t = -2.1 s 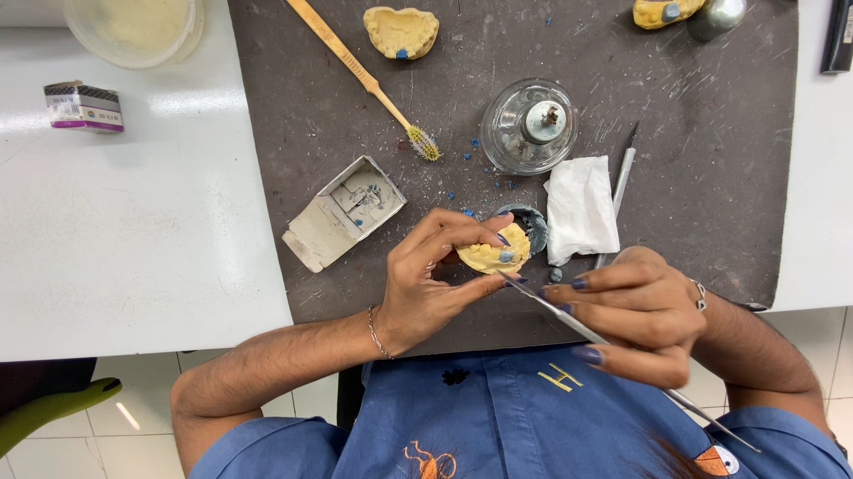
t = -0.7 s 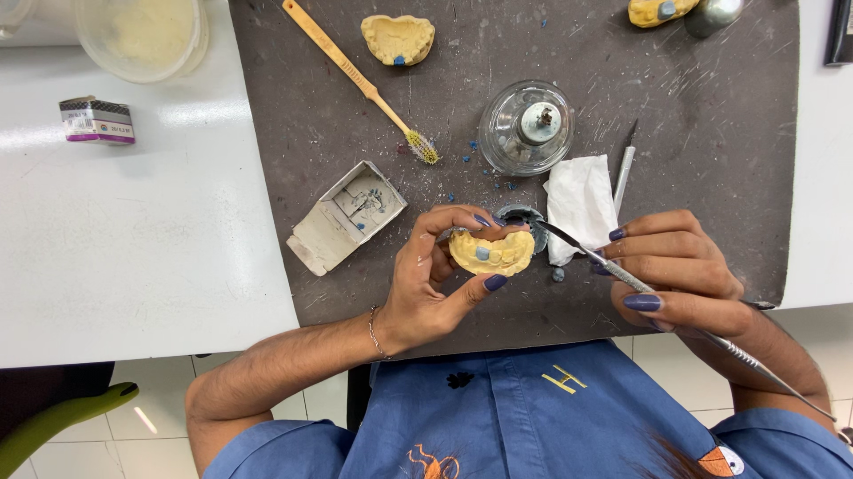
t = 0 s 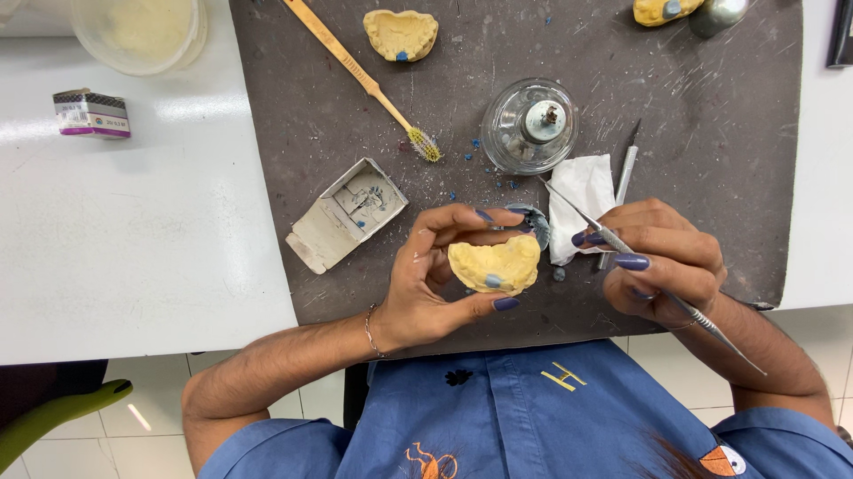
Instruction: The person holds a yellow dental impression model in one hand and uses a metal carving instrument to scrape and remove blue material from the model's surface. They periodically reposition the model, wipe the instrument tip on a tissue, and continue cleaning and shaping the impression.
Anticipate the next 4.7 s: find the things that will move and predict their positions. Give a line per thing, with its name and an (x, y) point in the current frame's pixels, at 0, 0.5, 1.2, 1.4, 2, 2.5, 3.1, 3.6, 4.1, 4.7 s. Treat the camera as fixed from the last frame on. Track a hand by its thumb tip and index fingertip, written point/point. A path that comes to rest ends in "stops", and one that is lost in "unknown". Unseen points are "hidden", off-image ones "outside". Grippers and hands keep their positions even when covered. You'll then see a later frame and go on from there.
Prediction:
yellow dental model with blue wax tooth: (494, 265) (492, 265) (482, 253) (487, 269) (488, 288) (485, 275) (488, 267) (478, 278) (477, 267) (488, 270)
double-ended metal carving instrument: (649, 270) (645, 269) (741, 172) (728, 137) (737, 149) (694, 140) (710, 127) (715, 130) (668, 184) (643, 189)
left hand: (502, 301)/(481, 222) (506, 299)/(509, 233) (489, 287)/(477, 200) (490, 306)/(479, 229) (490, 332)/(488, 223) (487, 309)/(485, 228) (501, 302)/(488, 234) (505, 311)/(476, 251) (497, 299)/(479, 239) (503, 300)/(490, 237)
right hand: (608, 266)/(633, 260) (608, 272)/(627, 255) (738, 176)/(750, 135) (701, 167)/(769, 90) (715, 162)/(809, 134) (669, 146)/(672, 116) (695, 138)/(684, 125) (686, 139)/(678, 129) (649, 190)/(651, 183) (626, 196)/(631, 189)

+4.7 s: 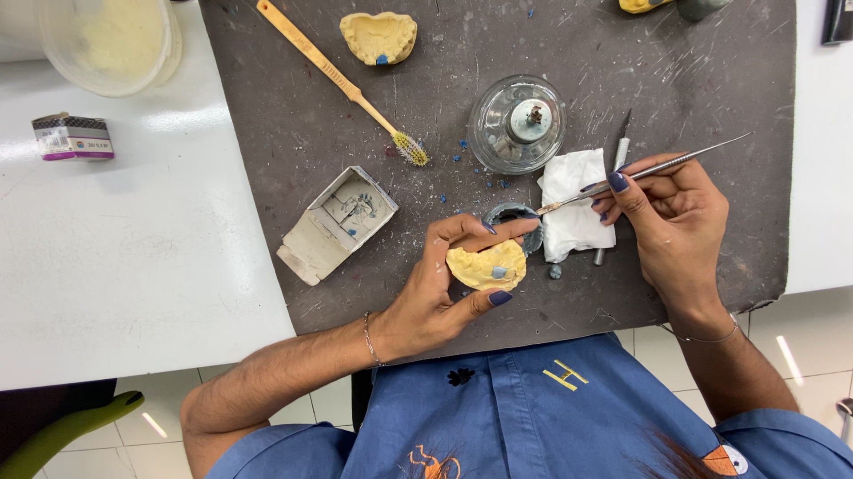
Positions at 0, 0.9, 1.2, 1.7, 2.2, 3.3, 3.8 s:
yellow dental model with blue wax tooth: (486, 266) (482, 267) (486, 263) (491, 272) (501, 287) (521, 296) (520, 298)
double-ended metal carving instrument: (640, 174) (709, 57) (718, 74) (727, 87) (712, 270) (722, 281) (721, 285)
left hand: (503, 295)/(486, 233) (485, 287)/(452, 185) (479, 274)/(456, 168) (510, 317)/(496, 189) (522, 331)/(513, 249) (541, 340)/(529, 265) (541, 341)/(533, 259)
right hand: (623, 182)/(627, 175) (666, 78)/(678, 67) (673, 90)/(675, 78) (688, 103)/(688, 94) (638, 284)/(632, 269) (654, 295)/(644, 276) (651, 300)/(645, 283)

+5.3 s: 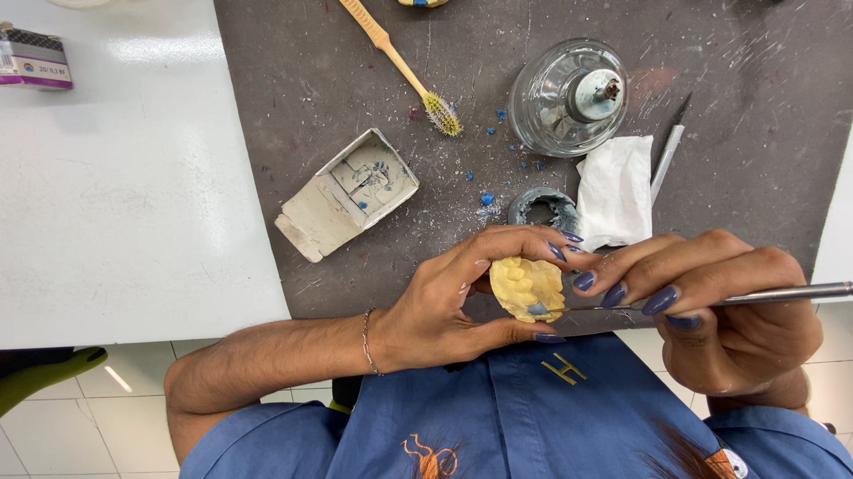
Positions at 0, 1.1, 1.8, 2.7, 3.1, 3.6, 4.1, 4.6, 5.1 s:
yellow dental model with blue wax tooth: (528, 289) (528, 289) (526, 290) (525, 291) (525, 291) (525, 291) (513, 272) (534, 303) (531, 286)
double-ended metal carving instrument: (760, 297) (757, 299) (757, 299) (755, 301) (755, 302) (758, 301) (818, 219) (783, 200) (785, 196)
left hand: (542, 336)/(539, 259) (545, 337)/(541, 258) (541, 336)/(537, 259) (539, 337)/(536, 262) (538, 335)/(536, 260) (539, 335)/(535, 261) (534, 320)/(522, 228) (525, 337)/(544, 254) (526, 326)/(536, 236)
right hand: (678, 305)/(675, 286) (673, 309)/(672, 284) (665, 307)/(666, 286) (665, 308)/(665, 291) (661, 307)/(665, 290) (665, 307)/(665, 290) (804, 227)/(791, 208) (772, 222)/(761, 204) (761, 208)/(752, 196)

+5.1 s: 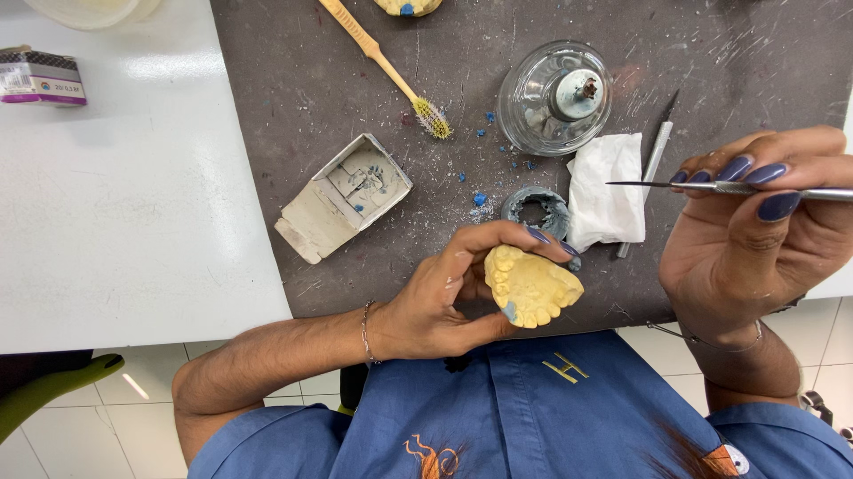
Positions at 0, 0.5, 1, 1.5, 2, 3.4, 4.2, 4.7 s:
yellow dental model with blue wax tooth: (532, 286) (511, 252) (509, 265) (513, 263) (515, 269) (507, 303) (507, 296) (531, 286)
double-ended metal carving instrument: (786, 190) (694, 271) (686, 270) (707, 225) (711, 180) (682, 170) (775, 55) (772, 51)
left hand: (527, 326)/(534, 236) (526, 306)/(507, 180) (511, 298)/(501, 252) (514, 299)/(519, 242) (513, 310)/(525, 236) (497, 335)/(527, 281) (499, 328)/(527, 275) (520, 318)/(546, 262)
right hand: (762, 203)/(754, 192) (659, 260)/(651, 231) (644, 263)/(629, 235) (701, 242)/(675, 198) (693, 180)/(690, 159) (649, 169)/(640, 180) (775, 68)/(746, 75) (745, 64)/(738, 58)

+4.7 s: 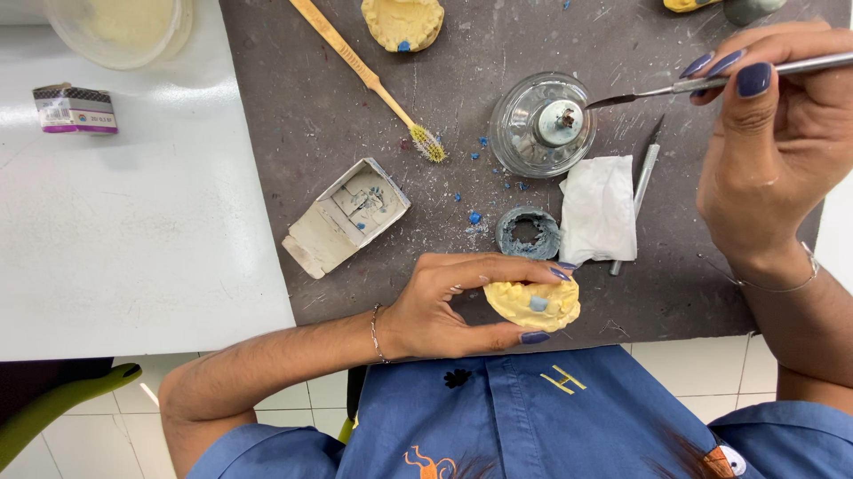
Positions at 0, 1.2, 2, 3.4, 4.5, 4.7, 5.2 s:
double-ended metal carving instrument: (766, 72) (713, 255) (714, 256) (719, 266) (717, 274) stops
right hand: (740, 84)/(734, 78) (661, 282)/(662, 254) (654, 286)/(655, 258) (664, 292)/(672, 265) (656, 300)/(658, 272) stops

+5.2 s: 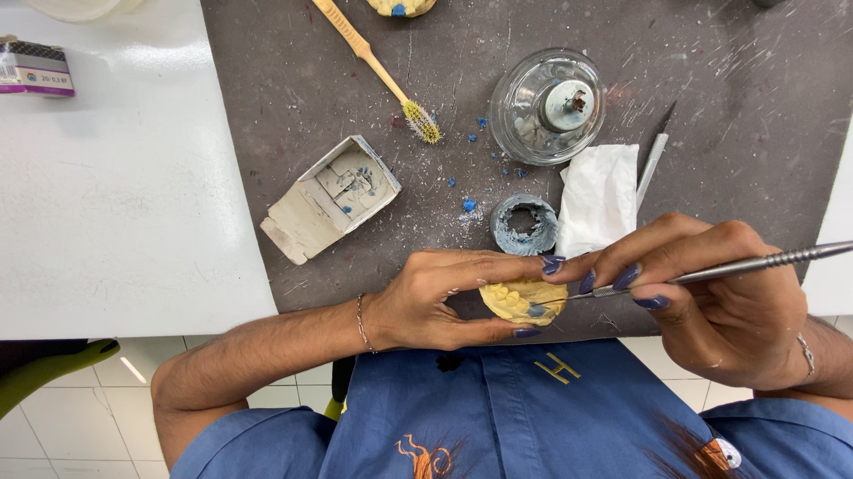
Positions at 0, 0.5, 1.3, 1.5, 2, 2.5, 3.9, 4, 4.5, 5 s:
yellow dental model with blue wax tooth: (524, 301) (524, 302) (523, 304) (523, 305) (523, 305) (524, 304) (523, 305) (524, 306) (525, 303) (504, 267)
double-ended metal carving instrument: (713, 271) (717, 276) (719, 278) (718, 280) (725, 285) (729, 288) (717, 285) (718, 279) (745, 283) (810, 244)
left hand: (513, 330)/(537, 267) (514, 333)/(538, 267) (514, 333)/(538, 268) (513, 333)/(537, 269) (513, 335)/(538, 268) (515, 334)/(539, 266) (514, 336)/(536, 270) (515, 336)/(537, 271) (516, 335)/(540, 272) (497, 299)/(513, 241)
right hand: (644, 296)/(649, 269) (652, 297)/(655, 270) (651, 297)/(655, 273) (653, 298)/(657, 274) (652, 301)/(654, 280) (656, 301)/(654, 284) (641, 298)/(642, 277) (653, 300)/(655, 274) (707, 310)/(704, 282) (823, 307)/(773, 260)

